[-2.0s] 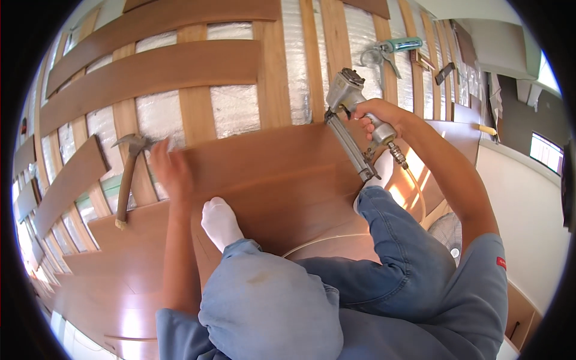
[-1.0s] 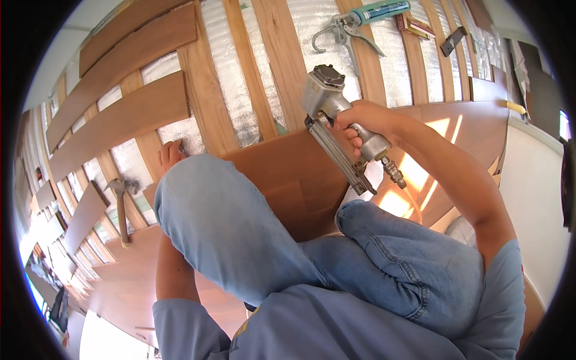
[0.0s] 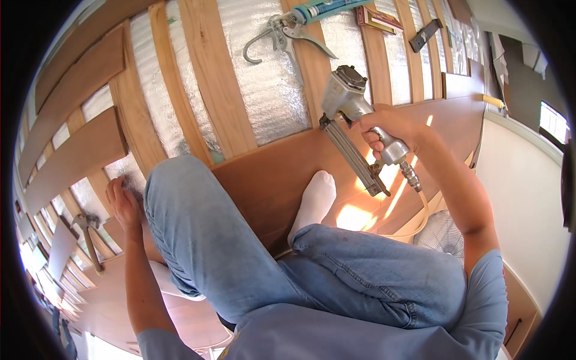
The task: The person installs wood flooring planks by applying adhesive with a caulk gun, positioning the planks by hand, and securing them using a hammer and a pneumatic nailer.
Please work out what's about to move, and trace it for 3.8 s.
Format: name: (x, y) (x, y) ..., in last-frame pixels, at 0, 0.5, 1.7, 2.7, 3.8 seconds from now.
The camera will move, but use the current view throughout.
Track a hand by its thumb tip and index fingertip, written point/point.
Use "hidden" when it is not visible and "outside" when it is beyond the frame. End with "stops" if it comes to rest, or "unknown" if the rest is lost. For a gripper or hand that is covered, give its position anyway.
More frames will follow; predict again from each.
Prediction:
silver pneumatic nailer: (358, 121) (368, 121) (409, 112) (431, 138) (423, 154)
right hand: (360, 126)/(366, 133) (370, 124)/(373, 130) (410, 112)/(418, 121) (415, 151)/(439, 145) (408, 157)/(425, 153)

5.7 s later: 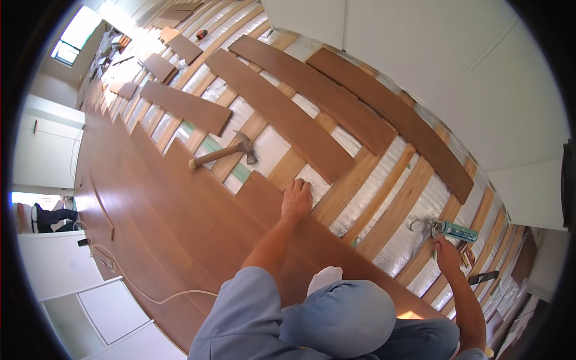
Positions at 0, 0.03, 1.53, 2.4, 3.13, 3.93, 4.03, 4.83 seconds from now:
brown flooring plank: (281, 112) (281, 112) (389, 262) (421, 277) (406, 269) (415, 280) stops
left hand: (307, 192)/(307, 189) (307, 193)/(307, 189) (323, 216)/(347, 191) (370, 261)/(401, 239) (335, 193)/(322, 175) (359, 225)/(344, 212) (357, 228)/(344, 214) (357, 241)/(349, 217)
right hand: (435, 246)/(434, 245) (432, 238)/(431, 234) (427, 323)/(444, 302) (448, 311)/(461, 297) (444, 295)/(455, 290) (452, 299)/(461, 295) (454, 299)/(462, 296) (459, 295)/(467, 292)

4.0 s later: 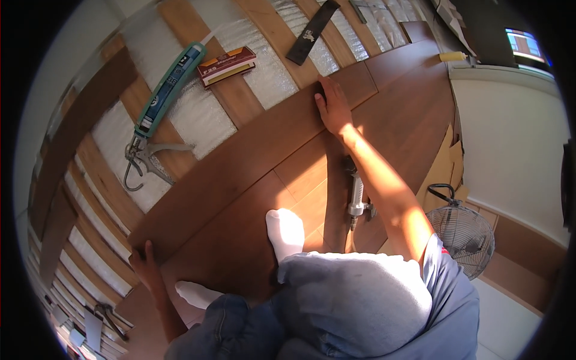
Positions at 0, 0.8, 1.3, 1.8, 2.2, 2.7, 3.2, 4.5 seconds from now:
teal caulk gun: (155, 112) (155, 112) (155, 112) (144, 99) (145, 93) stops
brown flooring plank: (249, 155) (225, 173) (218, 177) (226, 174) (242, 170) (247, 156) (248, 142) (251, 145)
left hand: (147, 242)/(138, 245) (161, 245)/(137, 247) (143, 238)/(145, 248) (145, 241)/(145, 252) (146, 242)/(146, 248) (140, 244)/(142, 254) (136, 239)/(133, 240) (150, 248)/(137, 250)
right hand: (318, 94)/(323, 77) (319, 81)/(325, 64) (211, 133)/(203, 115) (150, 128)/(142, 117) (184, 135)/(176, 118) (273, 99)/(286, 76) (272, 93)/(282, 76) (279, 104)/(288, 88)

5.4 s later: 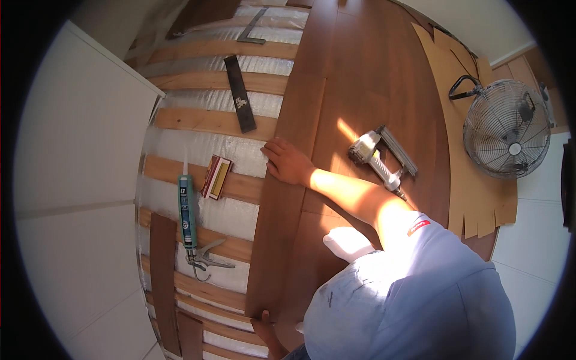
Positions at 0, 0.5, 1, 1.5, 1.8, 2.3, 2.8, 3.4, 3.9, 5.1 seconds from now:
brown flooring plank: (284, 193) (274, 196) (273, 198) (264, 213) (272, 210) (263, 180) (247, 144) (267, 229) (248, 261) (209, 351)
left hand: (267, 308)/(260, 317) (246, 330)/(249, 333) (248, 330)/(248, 334) (251, 336)/(247, 339) (253, 338)/(247, 341) (242, 338)/(222, 334) (231, 275)/(225, 294) (239, 317)/(245, 327) (284, 330)/(270, 327) outside
right hand: (270, 163)/(266, 148) (306, 157)/(315, 143) (301, 152)/(302, 158) (280, 188)/(292, 190) (285, 188)/(301, 191) (291, 164)/(292, 166) (290, 86)/(273, 91) (283, 160)/(270, 164) (262, 204)/(251, 207) (239, 348)/(199, 350)

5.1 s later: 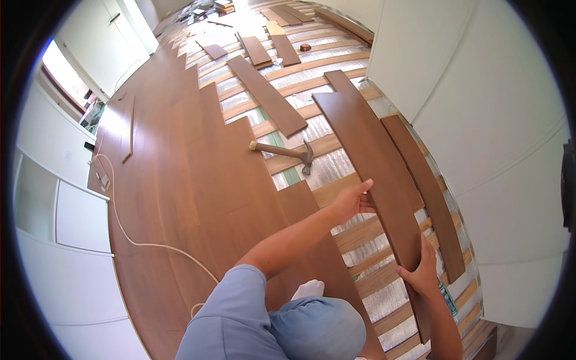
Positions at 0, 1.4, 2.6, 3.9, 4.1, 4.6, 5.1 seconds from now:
brown flooring plank: (385, 184) (313, 83) stops
brown flooring plank: (256, 49) (256, 49) (256, 49) (256, 49) (253, 43) (272, 33) (262, 41)
left hand: (371, 183)/(379, 190) (284, 190)/(280, 180) (284, 194)/(281, 184) (273, 92)/(269, 87) stops
right hand: (397, 272)/(425, 234) (282, 133)/(297, 113) (327, 111)/(330, 103) (261, 62)/(269, 51) (253, 63)/(267, 52) (278, 36)/(280, 43) (261, 56)/(276, 49)

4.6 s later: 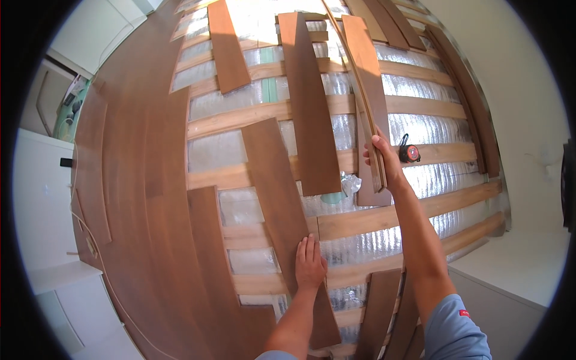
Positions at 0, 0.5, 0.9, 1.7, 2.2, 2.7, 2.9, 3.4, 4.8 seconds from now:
brown flooring plank: (362, 94) (332, 103) (330, 105) (345, 110) (371, 112) (323, 106) (319, 102) (313, 108) (390, 322)
brown flooring plank: (311, 103) (311, 103) (311, 103) (311, 103) (311, 103) (311, 103) (311, 103) (311, 103) (364, 327)
left hand: (319, 255)/(316, 242) (319, 255)/(316, 240) (319, 256)/(317, 242) (317, 254)/(315, 243) (316, 255)/(314, 243) (316, 254)/(314, 243) (319, 253)/(319, 241) (313, 254)/(314, 244) (323, 260)/(322, 254)
right hand: (377, 135)/(369, 128) (322, 162)/(356, 142) (320, 171)/(354, 145) (372, 150)/(369, 165) (389, 158)/(388, 172) (341, 145)/(347, 161) (337, 142)/(345, 153) (320, 125)/(327, 131) outside

